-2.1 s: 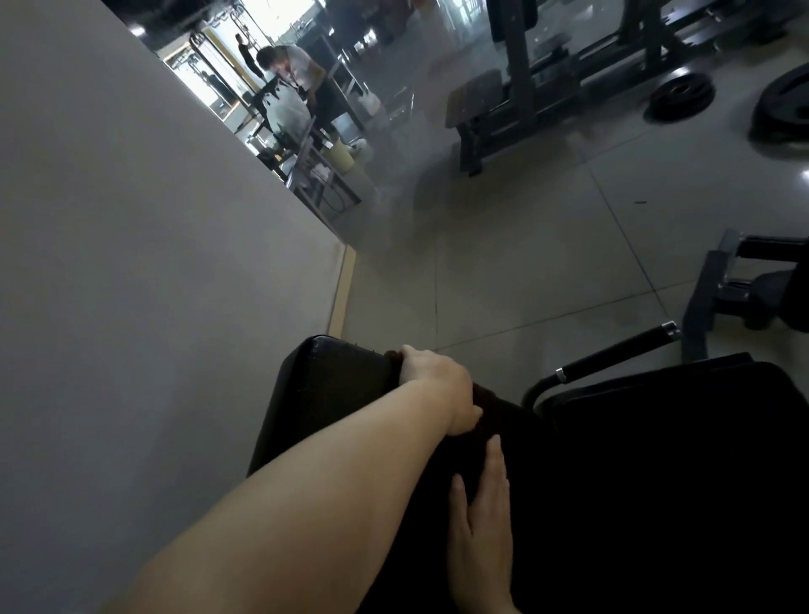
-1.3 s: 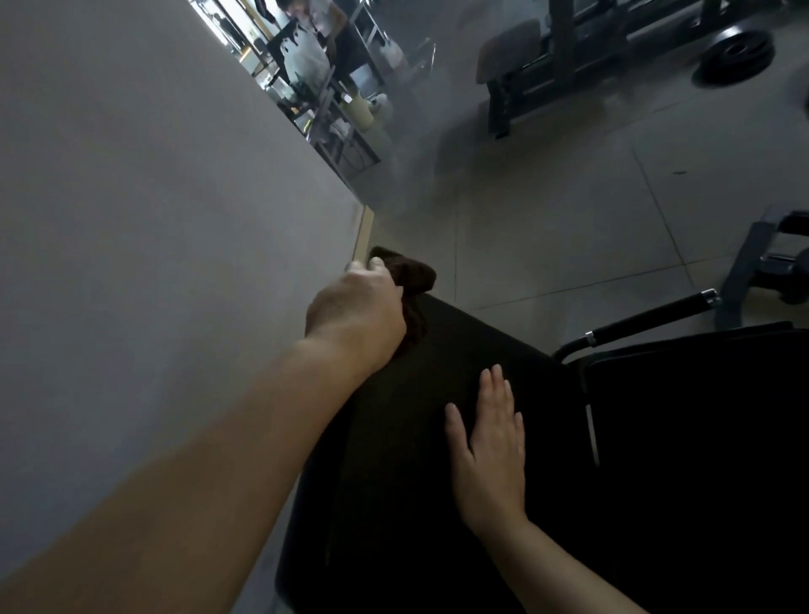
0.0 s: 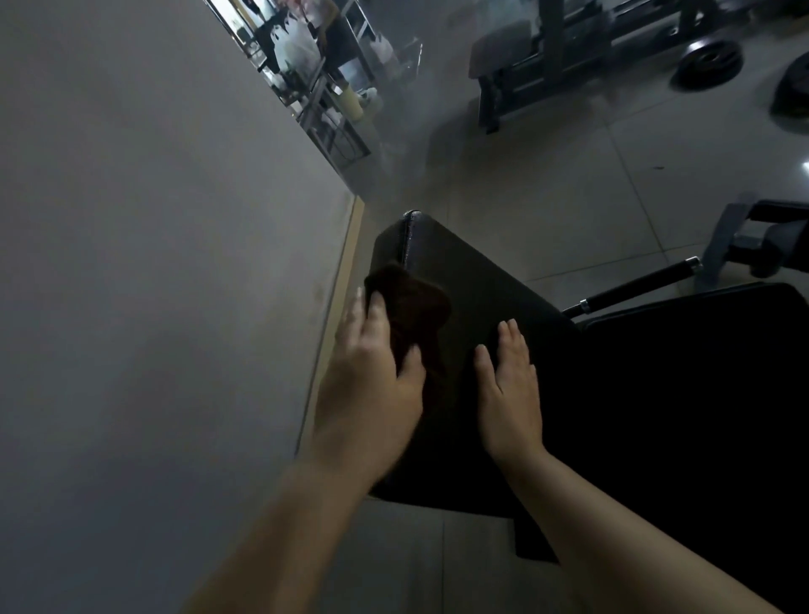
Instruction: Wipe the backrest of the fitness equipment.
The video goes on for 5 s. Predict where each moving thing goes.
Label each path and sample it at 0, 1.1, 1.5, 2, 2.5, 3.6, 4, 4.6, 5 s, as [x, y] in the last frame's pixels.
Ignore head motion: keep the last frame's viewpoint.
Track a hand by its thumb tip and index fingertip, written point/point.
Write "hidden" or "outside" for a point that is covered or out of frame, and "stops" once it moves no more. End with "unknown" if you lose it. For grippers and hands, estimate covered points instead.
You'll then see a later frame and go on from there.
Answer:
dark brown cleaning cloth: [410, 317] [416, 303] [415, 454] [494, 427] [579, 484] [545, 466] [598, 456] [585, 329] [590, 344]
left hand: [419, 338]/[378, 272] [404, 295]/[376, 250] [419, 488]/[412, 409] [554, 483]/[538, 438] [570, 446]/[598, 409] [534, 400]/[522, 341] [539, 405]/[525, 346] [523, 423]/[499, 380] [526, 416]/[504, 373]
right hand: [477, 345]/[502, 315] [490, 344]/[504, 317] [498, 340]/[503, 318] [637, 368]/[591, 348] [592, 467]/[569, 428] [528, 500]/[531, 454] [590, 468]/[593, 437] [579, 333]/[576, 323] [586, 358]/[579, 346]

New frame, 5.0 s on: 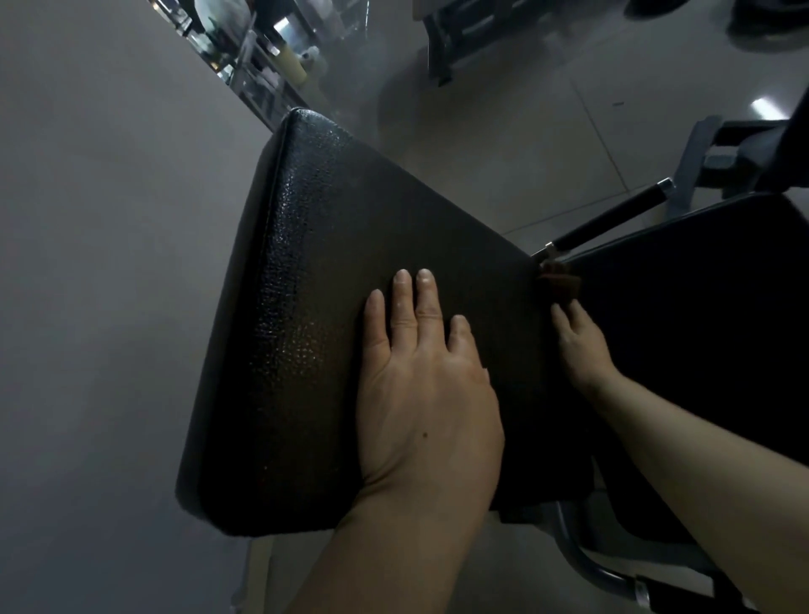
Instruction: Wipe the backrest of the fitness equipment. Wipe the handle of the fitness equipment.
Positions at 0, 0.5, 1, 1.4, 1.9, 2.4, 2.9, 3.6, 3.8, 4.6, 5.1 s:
dark brown cleaning cloth: [557, 285] [580, 392] [546, 450] hidden hidden hidden hidden hidden hidden hidden hidden
left hand: [479, 377]/[449, 325] [486, 353]/[469, 281] [494, 348]/[477, 290] [530, 310]/[521, 192] unknown
right hand: [553, 301]/[545, 289] [571, 423]/[571, 379] [530, 505]/[530, 442] unknown

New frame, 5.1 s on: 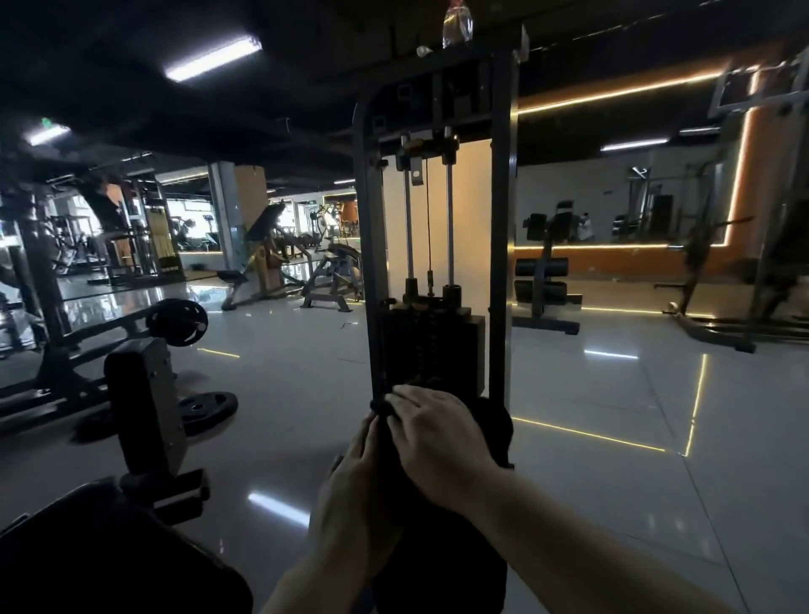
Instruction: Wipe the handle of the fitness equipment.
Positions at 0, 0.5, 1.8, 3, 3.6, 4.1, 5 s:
dark brown cleaning cloth: [461, 415] [460, 422] [424, 421] [444, 432] [445, 432] [440, 428] [469, 428]
left hand: [413, 474]/[382, 398] [404, 473]/[393, 408] [439, 464]/[397, 392] [441, 463]/[397, 397] stops
right hand: [388, 405]/[385, 378] [390, 413]/[384, 386] [427, 418]/[410, 389] [429, 427]/[408, 396] [412, 421]/[396, 391] [408, 418]/[390, 390] [402, 422]/[390, 392]

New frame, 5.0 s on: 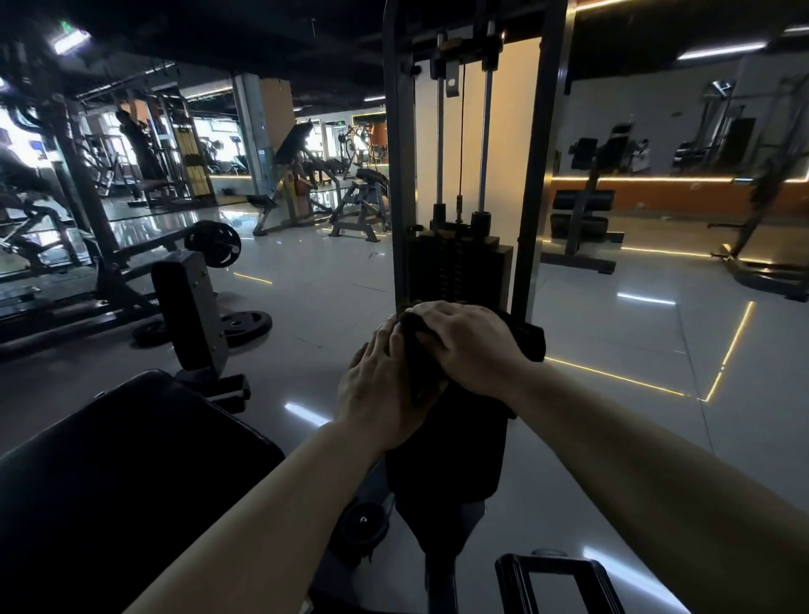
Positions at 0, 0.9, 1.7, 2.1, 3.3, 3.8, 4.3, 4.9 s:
dark brown cleaning cloth: [480, 338] [472, 326] [492, 342] [516, 420] [511, 407] [511, 375] [510, 441] [456, 387]
left hand: [453, 370]/[404, 305] [447, 358]/[425, 310] [466, 367]/[423, 314] [467, 367]/[422, 314] [462, 360]/[421, 315] [457, 355]/[421, 313] [452, 352]/[422, 313] [412, 401]/[405, 360]
right hand: [417, 328]/[408, 302] [481, 323]/[479, 296] [481, 348]/[505, 314] [467, 448]/[510, 408] [473, 411]/[513, 383] [464, 347]/[518, 321] [454, 466]/[506, 427] [407, 421]/[416, 376]

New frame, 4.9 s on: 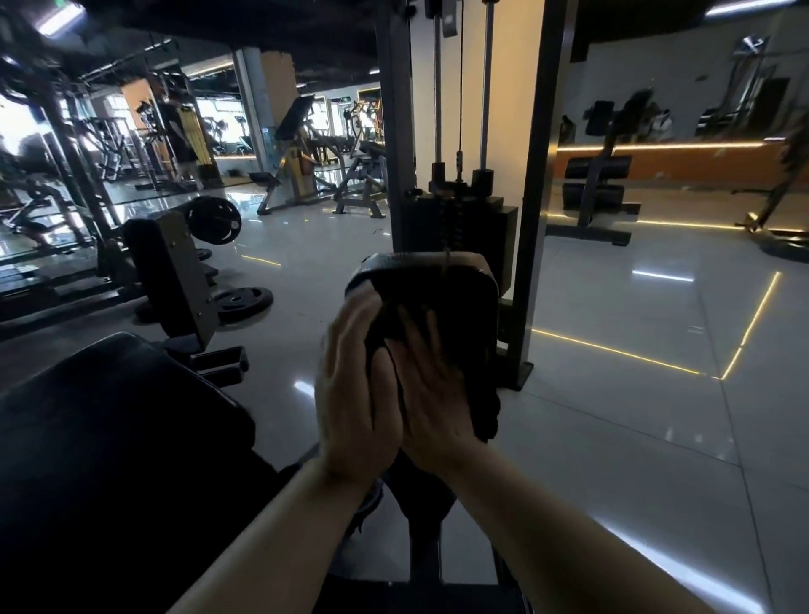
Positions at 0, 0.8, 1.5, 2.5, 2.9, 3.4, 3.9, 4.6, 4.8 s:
dark brown cleaning cloth: [436, 335] [353, 288] [350, 299] [417, 418] [354, 303] [363, 384] [358, 360] [353, 355] [352, 330]
left hand: [374, 342]/[368, 296] [434, 303]/[399, 258] [426, 288]/[388, 241] [462, 428]/[425, 378] [439, 303]/[390, 255] [426, 380]/[393, 341] [399, 351]/[347, 324] [402, 346]/[361, 311] [384, 305]/[330, 277]
right hand: [379, 374]/[389, 323] [464, 277]/[460, 242] [481, 273]/[459, 254] [480, 275]/[468, 254] [479, 276]/[466, 255] [480, 275]/[466, 257] [482, 276]/[468, 258] stops

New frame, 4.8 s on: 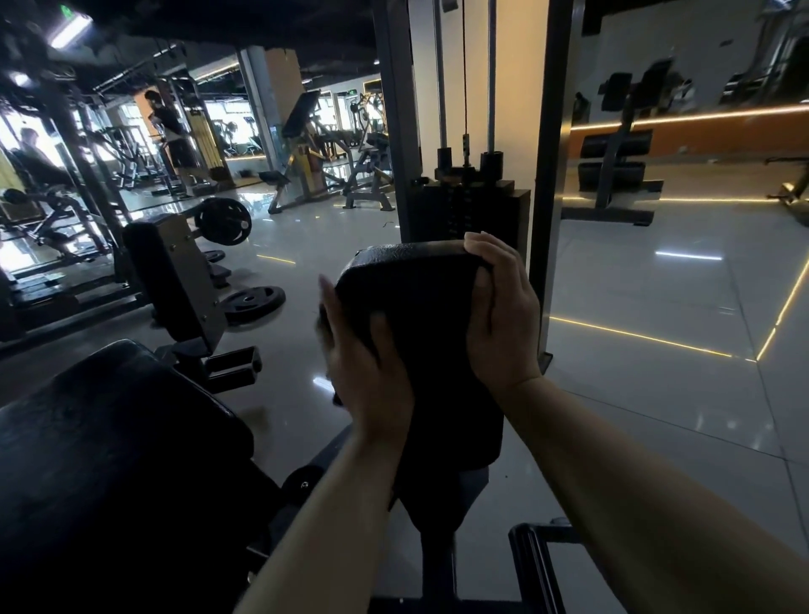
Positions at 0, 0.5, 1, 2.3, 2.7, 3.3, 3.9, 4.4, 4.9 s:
dark brown cleaning cloth: [344, 332] [345, 361] [346, 318] [361, 399] [351, 326] [348, 385] [366, 267] [410, 271] [454, 276]
left hand: [377, 303]/[319, 274] [396, 343]/[341, 318] [371, 266]/[323, 247] [356, 384]/[361, 370] [369, 300]/[329, 280] [345, 360]/[340, 344] [470, 207]/[460, 219] unknown
right hand: [484, 265]/[475, 240] [484, 264]/[475, 240] [483, 264]/[477, 239] [490, 265]/[482, 239] [484, 263]/[477, 238] [485, 262]/[477, 239] [517, 253]/[503, 218] unknown

